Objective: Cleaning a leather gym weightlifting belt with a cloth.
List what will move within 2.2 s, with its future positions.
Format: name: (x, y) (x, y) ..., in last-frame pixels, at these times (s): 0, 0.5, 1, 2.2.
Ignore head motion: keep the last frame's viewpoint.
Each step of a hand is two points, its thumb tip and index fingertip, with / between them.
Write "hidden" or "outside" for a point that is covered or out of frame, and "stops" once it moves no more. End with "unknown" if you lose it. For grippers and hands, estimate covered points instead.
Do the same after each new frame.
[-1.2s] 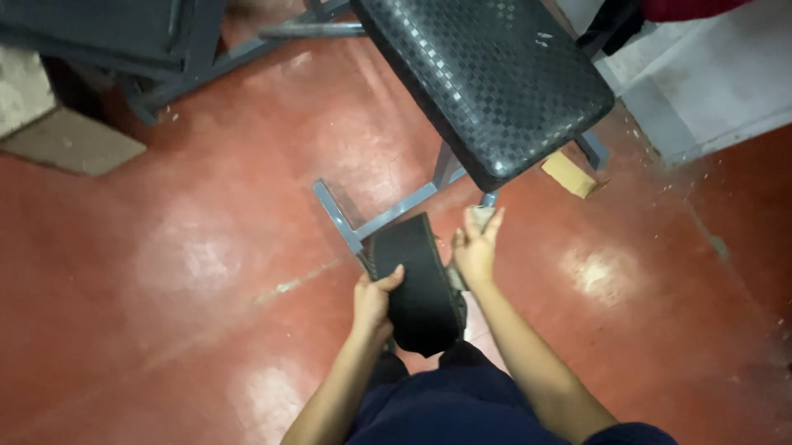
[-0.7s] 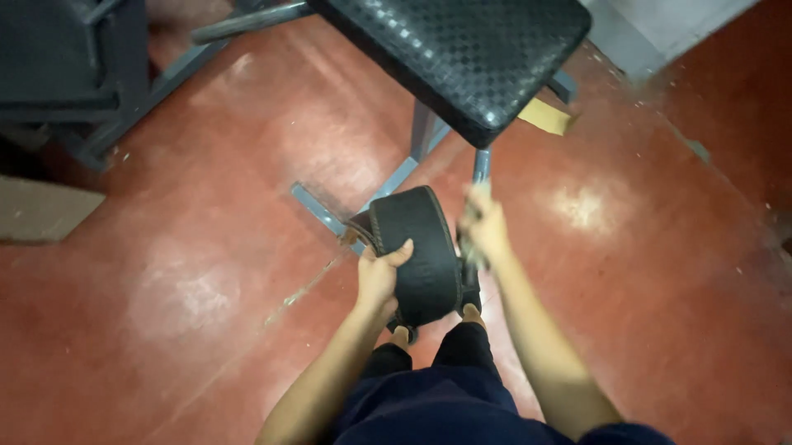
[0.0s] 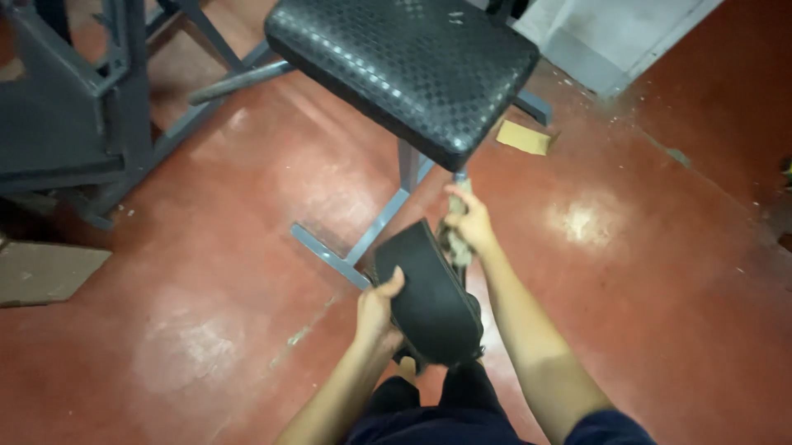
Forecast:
black leather weightlifting belt: (428, 293) (455, 276) (433, 215) (450, 220)
beige cleaning cloth: (457, 235) (497, 247) (489, 206) (315, 205)
left hand: (402, 270)/(412, 268) (410, 250)/(426, 244) (429, 223)/(428, 220) (303, 195)/(310, 186)
right hand: (448, 222)/(446, 192) (495, 250)/(483, 241) (486, 215)/(482, 168) (327, 195)/(329, 184)

